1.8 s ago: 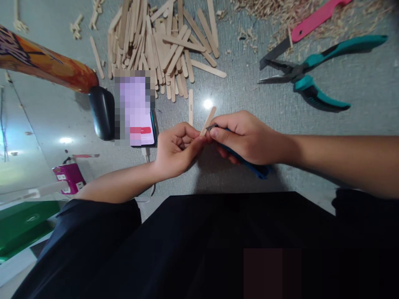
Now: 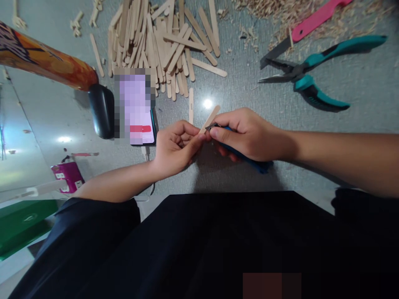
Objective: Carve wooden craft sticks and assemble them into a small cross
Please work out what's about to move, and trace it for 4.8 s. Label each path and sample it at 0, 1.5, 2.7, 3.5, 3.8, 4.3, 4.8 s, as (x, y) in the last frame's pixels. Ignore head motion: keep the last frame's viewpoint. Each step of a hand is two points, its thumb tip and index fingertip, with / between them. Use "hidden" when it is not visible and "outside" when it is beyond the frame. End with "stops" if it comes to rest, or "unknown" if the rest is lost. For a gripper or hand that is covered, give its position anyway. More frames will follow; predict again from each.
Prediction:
blue utility knife: (240, 151) (243, 152) (244, 129) (255, 124) stops
left hand: (212, 132)/(199, 142) (210, 138)/(201, 143) (199, 135)/(200, 135) (201, 133)/(201, 135) (198, 133)/(199, 136) (202, 134)/(200, 139) (204, 134)/(200, 139)
right hand: (205, 136)/(216, 147) (209, 138)/(219, 149) (221, 129)/(219, 131) (222, 133)/(224, 129) (222, 134)/(223, 124) (221, 136)/(223, 130) (220, 136)/(222, 130)

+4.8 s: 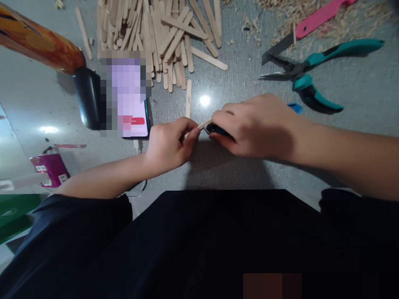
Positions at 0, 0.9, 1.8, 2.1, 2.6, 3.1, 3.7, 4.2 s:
wooden craft stick: (204, 125) (205, 126) (212, 141) (214, 139) (200, 114) (205, 120) stops
left hand: (200, 130)/(196, 135) (198, 135)/(193, 139) (200, 154)/(189, 168) (199, 155)/(188, 168) (194, 122)/(196, 123) (198, 124)/(194, 132) (200, 125)/(193, 133) (200, 127)/(193, 134)
right hand: (217, 133)/(218, 127) (217, 132)/(219, 127) (210, 140)/(219, 134) (212, 142)/(220, 135) (217, 131)/(221, 124) (217, 130)/(222, 121) (213, 128)/(218, 123) (213, 128)/(219, 122)

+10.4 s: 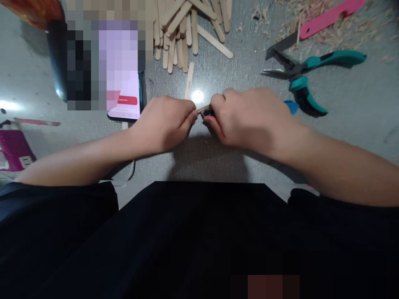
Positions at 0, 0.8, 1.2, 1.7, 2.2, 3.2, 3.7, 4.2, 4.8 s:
wooden craft stick: (201, 110) (200, 109) (201, 105) (212, 158) (208, 124) stops
blue utility knife: (248, 110) (246, 113) (252, 114) (265, 100) (251, 121) (248, 142) (247, 143) (252, 146) (255, 143)
left hand: (195, 113)/(185, 126) (196, 114)/(187, 125) (194, 114)/(188, 119) (206, 154)/(198, 159) (200, 144)/(202, 137) (201, 146)/(199, 144) (200, 145)/(198, 146) (202, 153)/(200, 150) (200, 154)/(204, 147)
right hand: (207, 117)/(215, 110) (207, 117)/(216, 111) (220, 113)/(222, 112) (228, 88)/(227, 95) (223, 104)/(231, 117) (216, 123)/(226, 139) (217, 125)/(227, 139) (217, 126)/(225, 139) (222, 134)/(226, 145)

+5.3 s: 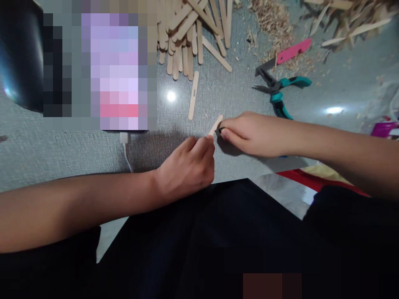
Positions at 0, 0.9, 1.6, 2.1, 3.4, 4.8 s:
wooden craft stick: (213, 130) (213, 130) (213, 129) (211, 126) hidden (214, 101)
blue utility knife: (251, 141) (246, 147) (246, 145) (237, 147) hidden (254, 136)
left hand: (214, 163)/(207, 152) (213, 166)/(213, 144) (208, 164)/(212, 145) (209, 166)/(205, 151) (325, 199)/(304, 196) (213, 111)/(207, 120)
right hand: (221, 132)/(228, 142) (218, 138)/(220, 140) (217, 140)/(218, 143) (218, 140)/(212, 143) unknown

